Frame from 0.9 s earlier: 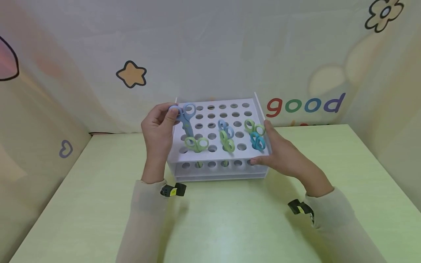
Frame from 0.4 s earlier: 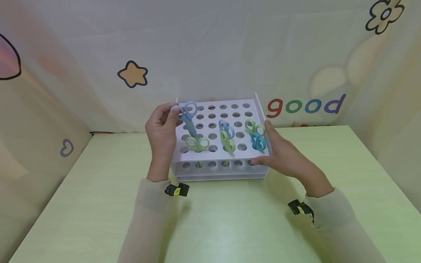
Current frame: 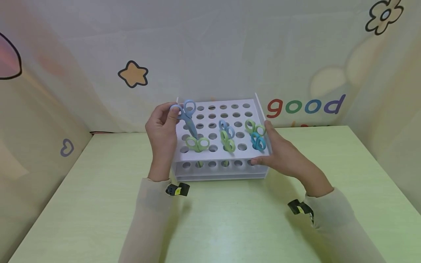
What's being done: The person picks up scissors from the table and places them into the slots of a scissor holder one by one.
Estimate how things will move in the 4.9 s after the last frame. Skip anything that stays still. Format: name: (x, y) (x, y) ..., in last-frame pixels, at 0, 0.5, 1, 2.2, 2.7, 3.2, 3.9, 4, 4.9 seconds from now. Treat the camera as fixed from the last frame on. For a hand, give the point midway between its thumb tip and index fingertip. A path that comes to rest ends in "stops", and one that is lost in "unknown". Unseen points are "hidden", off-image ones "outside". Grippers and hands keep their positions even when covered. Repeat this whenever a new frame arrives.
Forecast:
light blue scissors: (187, 117) (192, 119) (196, 124) (197, 130) stops
left hand: (182, 107) (189, 110) (195, 116) (195, 126) (197, 130) (197, 131) (195, 131) (195, 130) (186, 137)
right hand: (257, 139) (257, 139) (257, 139) (257, 139) (257, 139) (257, 139) (257, 139) (257, 139) (262, 148)

